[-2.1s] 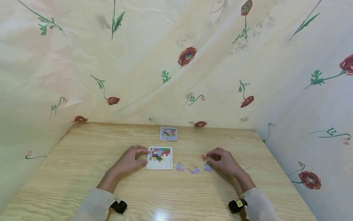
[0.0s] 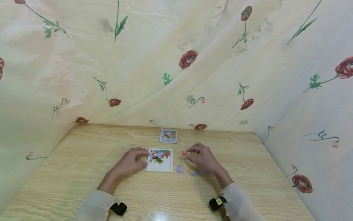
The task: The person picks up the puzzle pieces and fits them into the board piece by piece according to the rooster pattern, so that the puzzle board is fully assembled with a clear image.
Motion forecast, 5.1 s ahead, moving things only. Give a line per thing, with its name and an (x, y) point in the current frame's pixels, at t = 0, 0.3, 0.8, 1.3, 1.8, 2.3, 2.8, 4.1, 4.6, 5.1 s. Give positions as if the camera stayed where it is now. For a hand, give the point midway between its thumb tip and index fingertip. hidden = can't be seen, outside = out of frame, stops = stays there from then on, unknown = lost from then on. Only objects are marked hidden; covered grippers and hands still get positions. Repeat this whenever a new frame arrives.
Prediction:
red-orange puzzle piece: (183, 153) (178, 154) (170, 157) (168, 157) stops
right hand: (192, 156) (186, 157) (178, 158) (175, 160) (174, 160) (170, 160) (170, 160) (188, 168) (188, 171) (188, 171)

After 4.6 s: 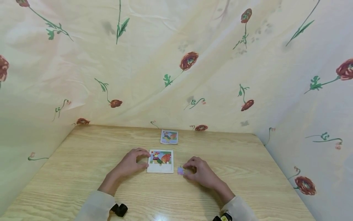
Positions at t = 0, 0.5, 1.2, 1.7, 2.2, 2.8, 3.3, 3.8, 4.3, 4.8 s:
purple corner puzzle piece: (180, 171) (180, 171) (170, 166) (156, 166) (154, 167) stops
right hand: (188, 173) (189, 173) (178, 167) (165, 166) (160, 167) (160, 167) (158, 166) (159, 166) (162, 164) (185, 166)

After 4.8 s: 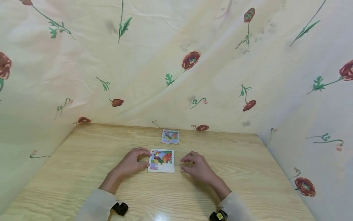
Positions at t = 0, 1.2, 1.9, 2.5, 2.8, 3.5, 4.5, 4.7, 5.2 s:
yellow and purple puzzle piece: hidden (196, 173) (187, 166) (168, 165) (163, 165) stops
right hand: (186, 165) (202, 175) (193, 167) (175, 166) (170, 167) (168, 166) (165, 166) (166, 166) (190, 165)

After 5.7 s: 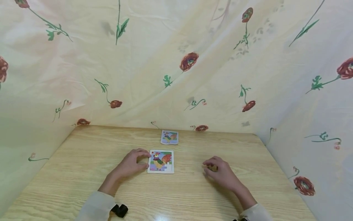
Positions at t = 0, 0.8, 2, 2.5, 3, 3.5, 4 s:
green and purple puzzle piece: hidden (209, 172) (181, 166) (169, 167) stops
right hand: (209, 168) (216, 173) (187, 168) (176, 168) (175, 168) stops

